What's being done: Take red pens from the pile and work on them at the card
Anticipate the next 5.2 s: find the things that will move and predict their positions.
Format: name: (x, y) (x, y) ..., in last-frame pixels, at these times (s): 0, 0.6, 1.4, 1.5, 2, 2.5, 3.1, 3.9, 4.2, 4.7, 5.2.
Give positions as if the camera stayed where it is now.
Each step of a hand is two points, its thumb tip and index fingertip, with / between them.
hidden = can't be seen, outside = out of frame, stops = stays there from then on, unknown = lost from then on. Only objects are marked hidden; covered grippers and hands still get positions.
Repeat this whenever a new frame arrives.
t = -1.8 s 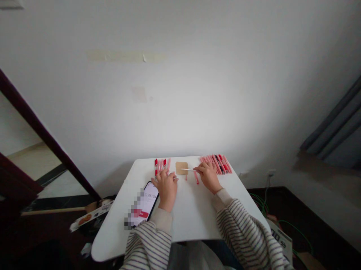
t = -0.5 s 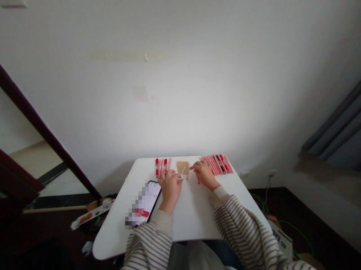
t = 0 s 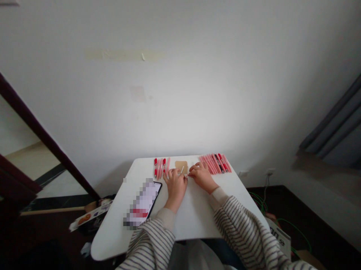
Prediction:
pinkish-red pen: (195, 179) (195, 179) (195, 179) (195, 179) (194, 173) (190, 174) (197, 169) (197, 168) (197, 168) (194, 172) (191, 171)
left hand: (186, 178)/(185, 179) (186, 176)/(186, 176) (186, 176)/(185, 176) (185, 177)/(184, 176) (182, 176)/(182, 175) (185, 176)/(184, 175) (181, 177)/(180, 174) (176, 176)/(176, 174) (176, 175)/(176, 174) (178, 175)/(180, 176) (180, 175)/(178, 169)
right hand: (190, 175)/(188, 177) (192, 173)/(190, 173) (197, 173)/(191, 172) (196, 175)/(190, 175) (196, 171)/(194, 171) (194, 173)/(192, 173) (197, 169)/(195, 167) (199, 168)/(197, 166) (200, 168)/(198, 166) (197, 170)/(194, 169) (195, 172)/(193, 171)

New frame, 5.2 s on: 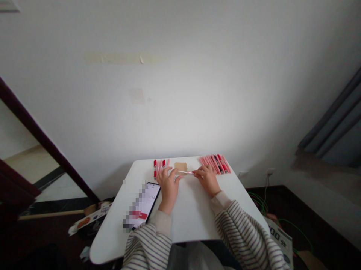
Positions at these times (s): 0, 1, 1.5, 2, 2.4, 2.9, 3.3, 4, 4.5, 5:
left hand: (180, 176)/(178, 170) (173, 176)/(174, 175) (173, 176)/(175, 175) (176, 176)/(179, 176) (174, 176)/(173, 173) (171, 175)/(169, 177) (172, 175)/(171, 174) (173, 175)/(174, 174) (174, 176)/(175, 174) (177, 177)/(178, 175)

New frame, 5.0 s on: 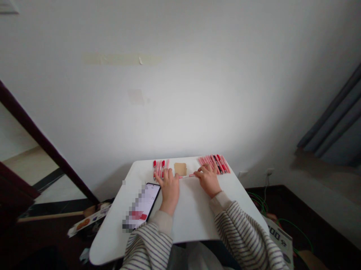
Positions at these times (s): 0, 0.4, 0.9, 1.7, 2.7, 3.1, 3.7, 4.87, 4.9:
pinkish-red pen: (188, 176) (187, 177) (187, 176) (188, 176) (188, 176) (188, 178) (187, 176) (204, 175) (204, 175)
right hand: (197, 174)/(193, 174) (194, 176)/(191, 175) (194, 175)/(191, 174) (193, 175)/(193, 173) (193, 174)/(194, 174) (194, 173)/(194, 178) (193, 174)/(193, 175) (215, 163)/(213, 169) (215, 163)/(213, 169)

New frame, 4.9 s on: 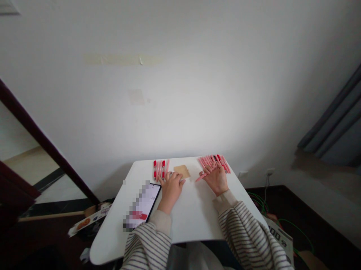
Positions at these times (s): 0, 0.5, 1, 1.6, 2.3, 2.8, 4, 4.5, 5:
tan square card: (182, 171) (184, 174) (189, 178) (192, 180) (193, 181) (193, 181) (185, 171) (185, 171) (190, 168)
pinkish-red pen: (205, 175) (203, 172) (204, 167) (200, 167) (200, 168) (201, 168) (205, 174) (201, 170) (217, 161)
left hand: (184, 181)/(184, 176) (182, 182)/(182, 175) (187, 184)/(186, 180) (188, 186)/(187, 178) (188, 186)/(187, 178) (188, 186)/(187, 178) (182, 176)/(183, 170) (186, 177)/(186, 171) (211, 172)/(210, 166)
right hand: (216, 162)/(215, 168) (211, 163)/(209, 163) (202, 166)/(203, 168) (196, 169)/(193, 170) (195, 170)/(194, 171) (197, 169)/(195, 170) (216, 160)/(211, 173) (199, 168)/(199, 164) (217, 160)/(216, 158)

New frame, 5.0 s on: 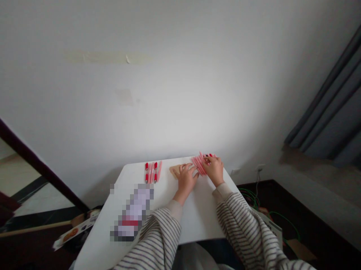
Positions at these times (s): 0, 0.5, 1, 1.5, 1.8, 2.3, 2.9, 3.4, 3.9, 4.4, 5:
tan square card: (175, 171) (175, 171) (175, 171) (172, 175) (170, 175) stops
pinkish-red pen: (160, 170) (160, 170) (160, 170) (160, 170) (160, 169) (173, 176) (178, 176) stops
left hand: (198, 173)/(197, 168) (207, 167)/(208, 164) (198, 168)/(198, 164) (157, 178)/(156, 174) (154, 178)/(154, 175) (165, 178)/(166, 178) (165, 179)/(168, 181) (168, 179)/(168, 179) (168, 179)/(168, 179) (167, 180)/(167, 180) (166, 179)/(168, 184)
right hand: (203, 161)/(203, 158) (211, 160)/(211, 159) (206, 160)/(205, 158) (175, 172)/(172, 171) (173, 174)/(170, 172) (176, 175)/(174, 172) (180, 176)/(178, 175) (182, 175)/(180, 173) stops

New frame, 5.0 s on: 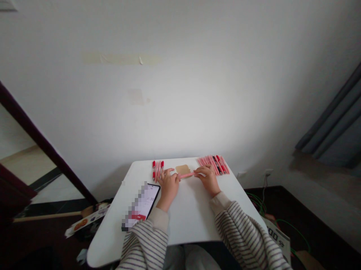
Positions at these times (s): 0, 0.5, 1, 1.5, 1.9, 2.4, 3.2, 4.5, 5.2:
pinkish-red pen: (187, 175) (186, 172) (173, 173) (176, 174) (177, 174) (178, 173) (178, 172) (176, 174) (182, 175)
pink pen grip section: hidden (197, 170) (199, 169) (195, 172) (192, 174) (190, 178) (191, 176) (193, 179) (193, 179)
left hand: (179, 175)/(180, 180) (174, 174)/(175, 178) (169, 176)/(167, 176) (173, 179)/(169, 177) (180, 179)/(177, 175) (186, 178)/(185, 179) (186, 180)/(184, 180) (174, 176)/(172, 178) (180, 176)/(179, 175)

